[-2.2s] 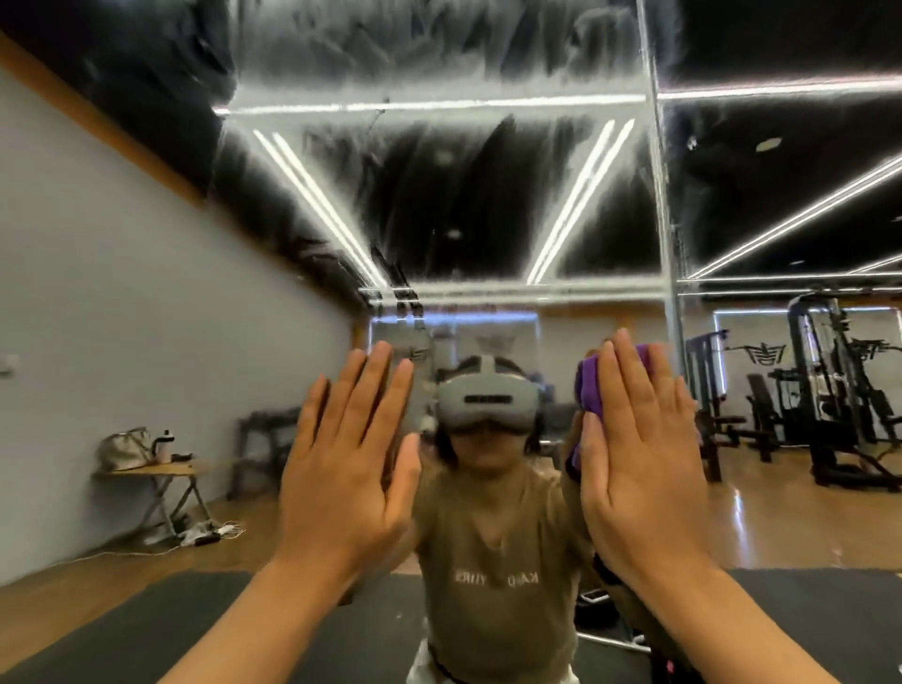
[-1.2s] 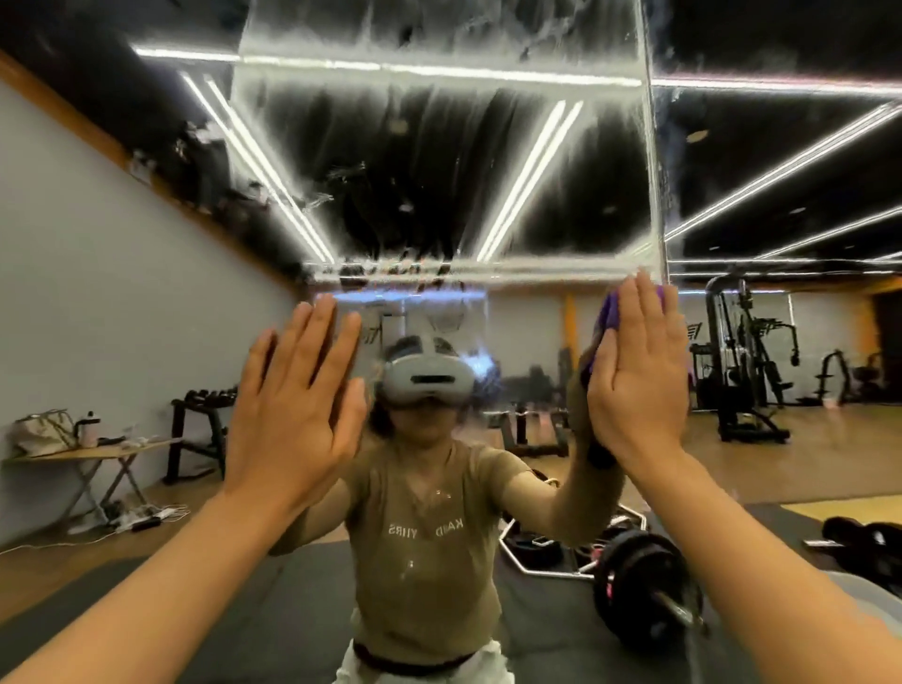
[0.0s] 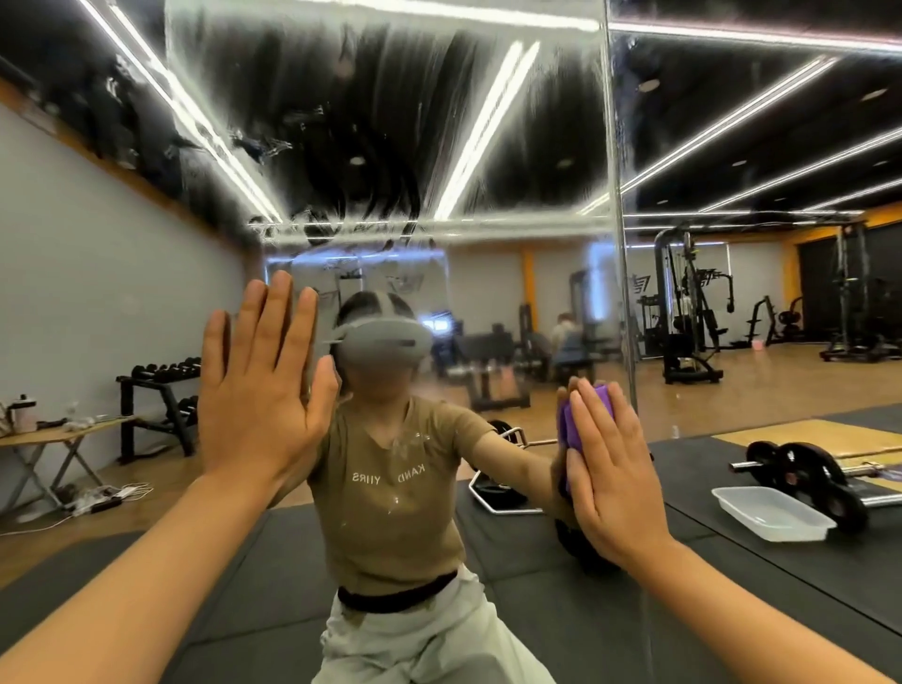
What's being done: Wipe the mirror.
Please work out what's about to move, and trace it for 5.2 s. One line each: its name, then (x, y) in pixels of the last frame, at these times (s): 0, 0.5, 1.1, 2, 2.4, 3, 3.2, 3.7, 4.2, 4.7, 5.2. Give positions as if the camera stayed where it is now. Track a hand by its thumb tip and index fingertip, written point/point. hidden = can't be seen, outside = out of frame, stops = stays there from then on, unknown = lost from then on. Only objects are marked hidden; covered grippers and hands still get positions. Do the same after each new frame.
purple cleaning cloth: (585, 415) (570, 369) (521, 292) (487, 300) (476, 461) (426, 252) (424, 372) (408, 373) (409, 512) (393, 271) (421, 520)
left hand: (320, 354)/(296, 283) (319, 353)/(296, 285) (316, 352)/(295, 283) (312, 350)/(296, 283) (311, 349)/(295, 284) (311, 350)/(295, 283) (311, 349)/(295, 284) (311, 351)/(296, 284) (307, 358)/(299, 292) (271, 424)/(268, 356) (222, 477)/(194, 403)
right hand: (570, 444)/(574, 384) (560, 403)/(568, 345) (514, 323)/(511, 267) (480, 321)/(475, 270) (457, 515)/(441, 454) (420, 280)/(413, 225) (408, 417)/(399, 356) (411, 403)/(379, 353) (396, 566)/(362, 513) (393, 297)/(390, 236) (440, 570)/(374, 546)

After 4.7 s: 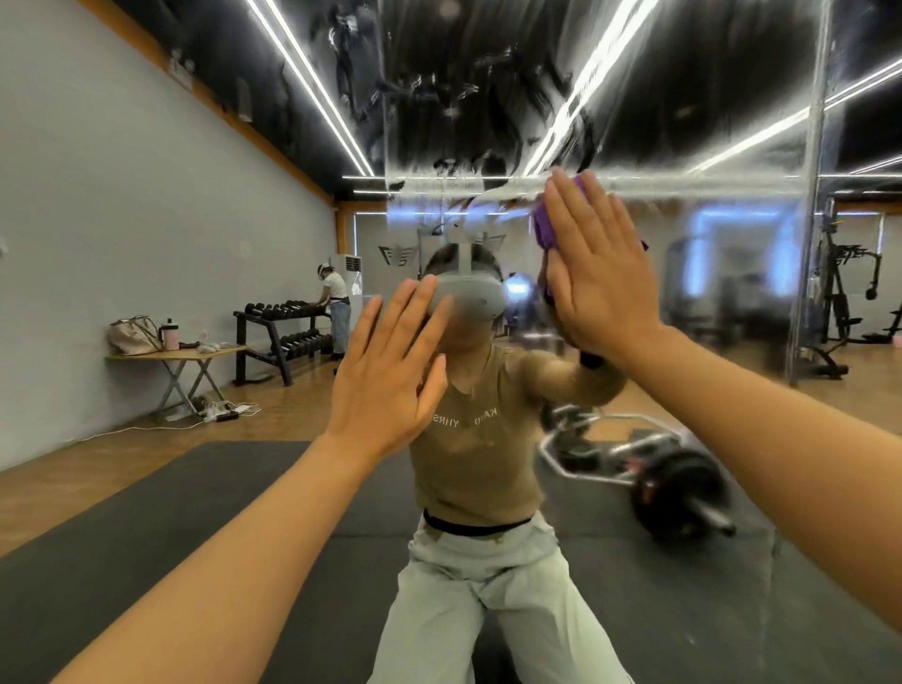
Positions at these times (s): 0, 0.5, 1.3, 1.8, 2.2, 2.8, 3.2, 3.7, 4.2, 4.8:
purple cleaning cloth: (558, 219) (553, 456) (530, 449) (477, 337) (445, 342) (430, 438) (441, 270) (431, 524) (465, 328) (453, 503)
left hand: (437, 352)/(438, 291) (394, 391)/(376, 326) (395, 393)/(378, 330) (384, 394)/(376, 332) (364, 395)/(363, 336) (352, 395)/(357, 338) (353, 394)/(357, 338) (354, 392)/(352, 342) (358, 404)/(345, 345) (375, 416)/(349, 358)
right hand: (556, 244)/(559, 183) (566, 502)/(512, 470) (530, 496)/(479, 461) (459, 377)/(444, 316) (453, 382)/(413, 346) (424, 488)/(383, 451) (439, 293)/(423, 246) (425, 573)/(386, 533) (460, 352)/(456, 301) (465, 550)/(415, 529)

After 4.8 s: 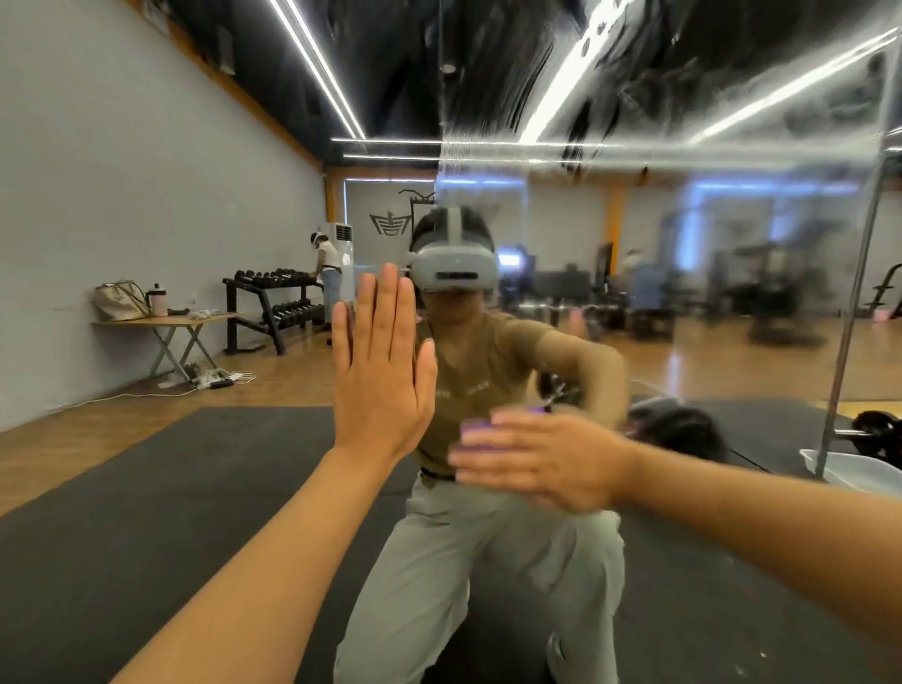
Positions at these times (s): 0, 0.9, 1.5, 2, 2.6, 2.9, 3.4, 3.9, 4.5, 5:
purple cleaning cloth: (496, 432) (573, 366) (589, 436) (635, 176) (604, 472) (653, 320) (704, 513) (769, 327) (754, 466) (720, 379)
left hand: (421, 337)/(395, 275) (464, 385)/(437, 322) (487, 389)/(450, 329) (490, 390)/(451, 329) (518, 391)/(480, 327) (515, 389)/(476, 334) (509, 386)/(469, 335) (532, 447)/(514, 388) stops
right hand: (510, 476)/(458, 456) (582, 394)/(552, 348) (574, 470)/(566, 413) (628, 193)/(659, 125) (583, 497)/(595, 440) (637, 331)/(679, 276) (681, 525)/(718, 476) (753, 342)/(806, 297) (733, 476)/(777, 433) (701, 407)/(710, 354)

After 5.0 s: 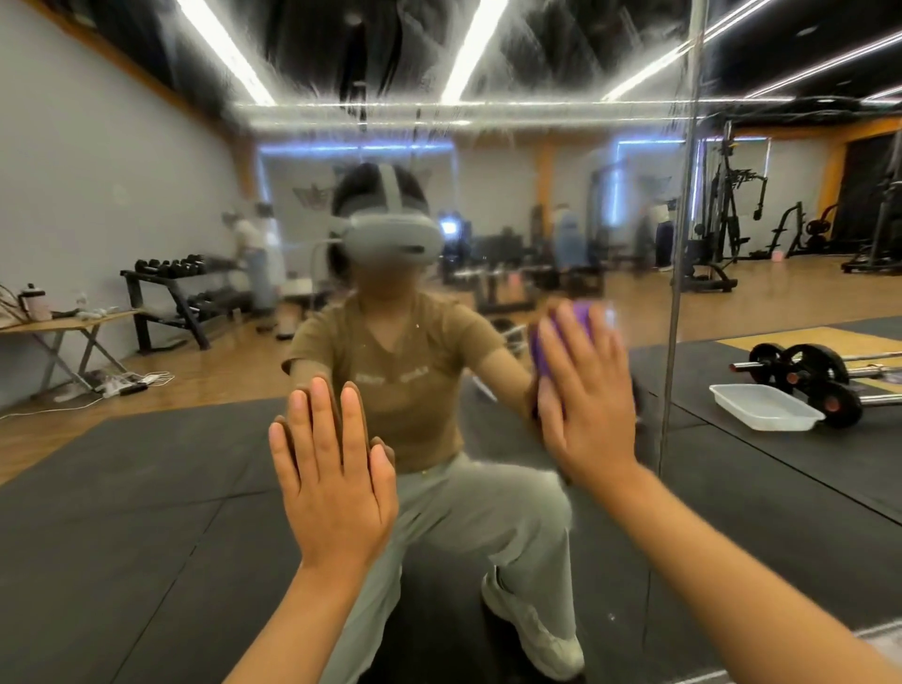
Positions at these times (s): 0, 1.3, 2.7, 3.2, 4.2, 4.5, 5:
purple cleaning cloth: (561, 340) (612, 575) (580, 522) (557, 593) (506, 616) (497, 584) (503, 448)
left hand: (371, 439)/(338, 383) (367, 444)/(336, 393) (372, 450)/(341, 398) (374, 454)/(344, 400) (373, 458)/(348, 405) stops
right hand: (545, 371)/(549, 314) (599, 585)/(613, 534) (564, 532)/(586, 482) (538, 614)/(550, 564) (491, 647)/(466, 612) (488, 609)/(461, 573) (487, 461)/(511, 414)

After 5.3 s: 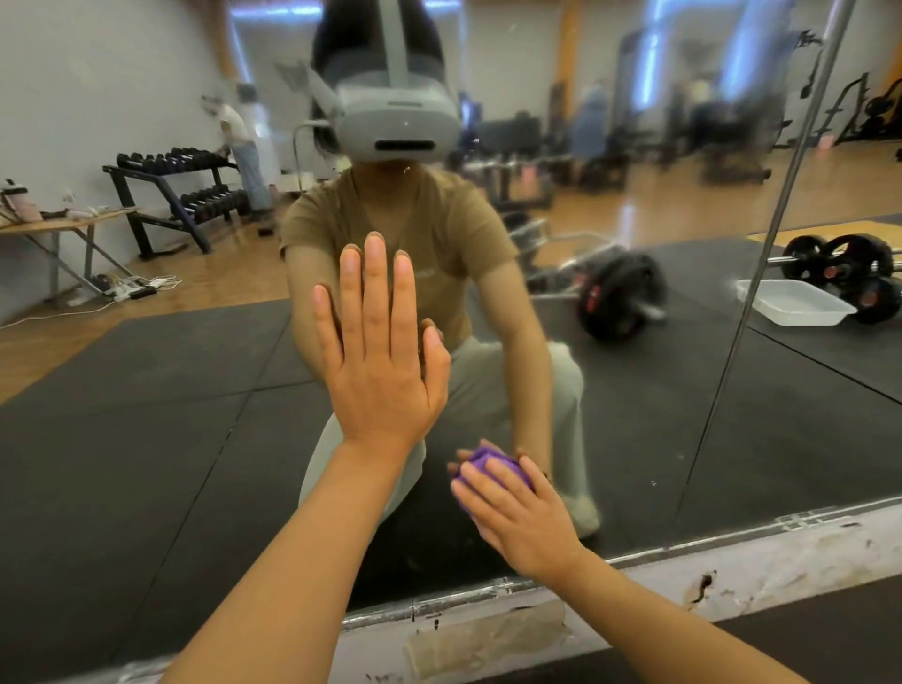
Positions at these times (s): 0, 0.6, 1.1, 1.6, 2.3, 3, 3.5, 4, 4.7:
purple cleaning cloth: (489, 477) (560, 219) (479, 479) (432, 271) (454, 442) (365, 318) (361, 374) (325, 350) (361, 314)
left hand: (419, 318)/(388, 254) (419, 342)/(392, 281) (390, 357)/(374, 284) (319, 400)/(283, 334) (304, 405)/(278, 344) (272, 407)/(208, 345) (265, 413)/(212, 351) stops
right hand: (475, 506)/(454, 478) (544, 235)/(570, 161) (479, 520)/(436, 495) (441, 301)/(398, 244) (468, 477)/(407, 464) (377, 361)/(326, 302) (401, 410)/(310, 383) (338, 399)/(274, 345) (356, 340)/(319, 276)

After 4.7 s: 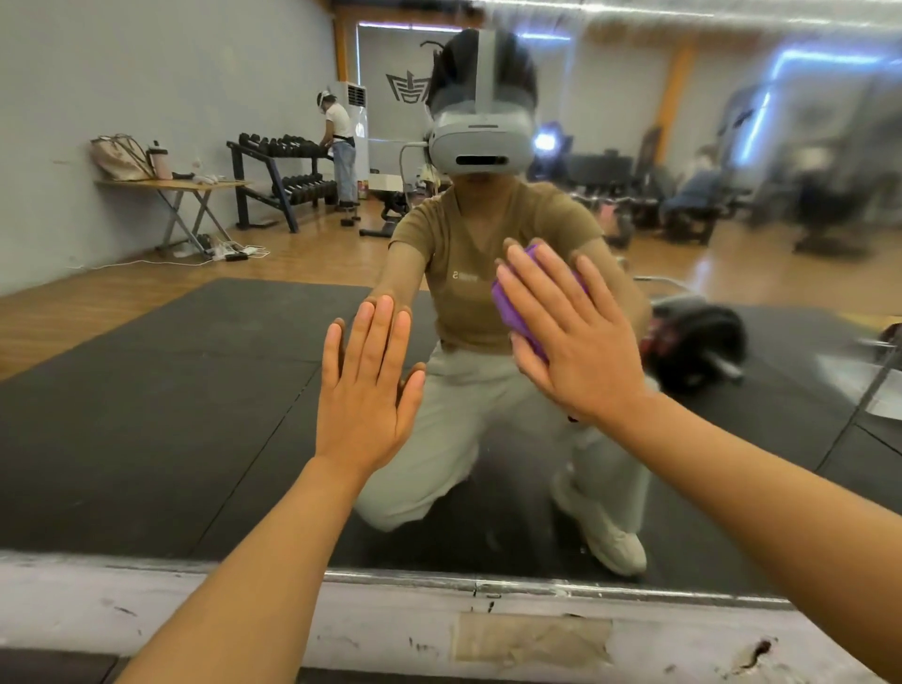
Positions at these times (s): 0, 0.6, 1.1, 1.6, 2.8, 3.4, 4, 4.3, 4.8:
purple cleaning cloth: (530, 296) (467, 533) (533, 429) (467, 538) (495, 550) (544, 447) (539, 544) (552, 394) (446, 553)
right hand: (516, 318)/(507, 257) (450, 563)/(438, 518) (517, 446)/(526, 400) (463, 574)/(440, 534) (494, 594)/(458, 576) (535, 478)/(536, 432) (558, 573)/(512, 530) (538, 423)/(544, 370) (468, 598)/(423, 549)

